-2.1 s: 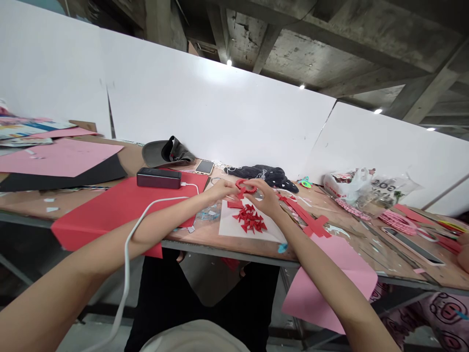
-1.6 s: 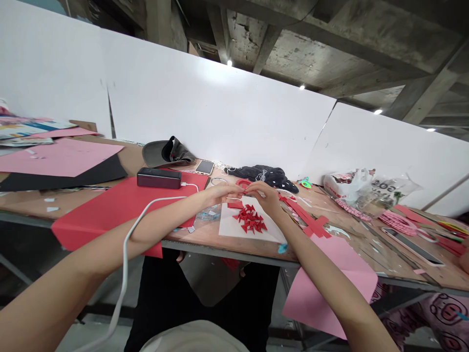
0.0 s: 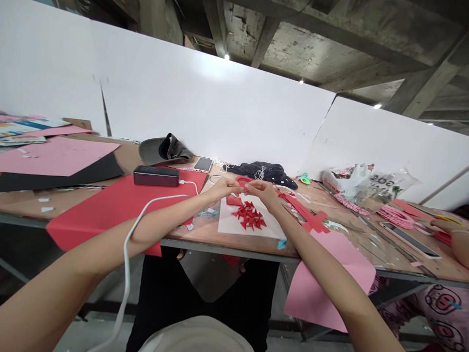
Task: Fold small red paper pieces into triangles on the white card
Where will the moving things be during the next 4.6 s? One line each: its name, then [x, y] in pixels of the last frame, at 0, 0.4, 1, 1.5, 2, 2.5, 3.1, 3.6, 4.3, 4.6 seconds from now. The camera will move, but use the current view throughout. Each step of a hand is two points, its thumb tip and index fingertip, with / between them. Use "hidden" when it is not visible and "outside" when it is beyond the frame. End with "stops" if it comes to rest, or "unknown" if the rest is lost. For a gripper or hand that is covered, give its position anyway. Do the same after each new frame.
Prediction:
left hand: [245, 190]/[243, 194] [245, 186]/[245, 184] [246, 188]/[247, 183] [245, 192]/[245, 185] [243, 189]/[241, 186] [243, 192]/[244, 187] [242, 189]/[246, 183] stops

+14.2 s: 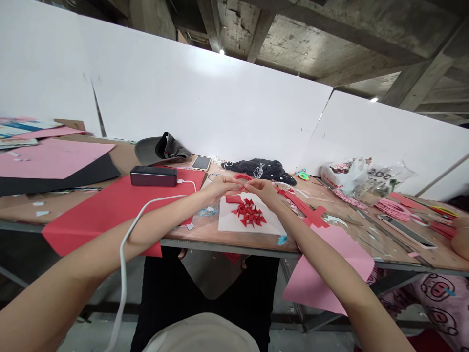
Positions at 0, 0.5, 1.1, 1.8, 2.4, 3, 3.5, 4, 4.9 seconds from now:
left hand: [242, 187]/[244, 186] [244, 189]/[244, 188] [244, 189]/[243, 189] [243, 192]/[246, 192] [245, 185]/[246, 185] [244, 190]/[247, 188] [246, 191]/[244, 185] [243, 196]/[248, 189] [234, 199]/[235, 201]

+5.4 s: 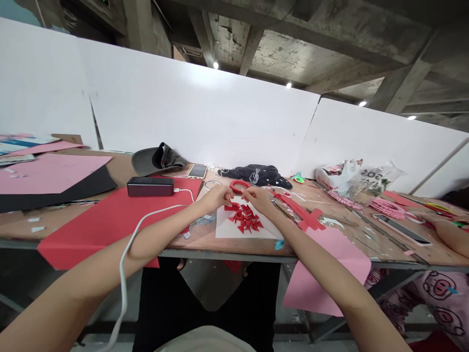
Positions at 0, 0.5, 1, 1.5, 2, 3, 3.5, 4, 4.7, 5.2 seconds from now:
left hand: [230, 204]/[235, 202] [239, 193]/[237, 192] [241, 195]/[240, 197] [240, 195]/[239, 197] [240, 195]/[239, 198] [240, 199]/[239, 202] [239, 197]/[240, 199] [238, 194]/[240, 194] [239, 206]/[241, 198] [238, 204]/[240, 199]
right hand: [243, 191]/[243, 201] [241, 196]/[242, 192] [242, 196]/[242, 194] [241, 197]/[238, 195] [240, 198]/[239, 197] [240, 197]/[240, 191] [240, 197]/[241, 193] [243, 195]/[238, 194] [239, 200]/[237, 201] [238, 200]/[237, 201]

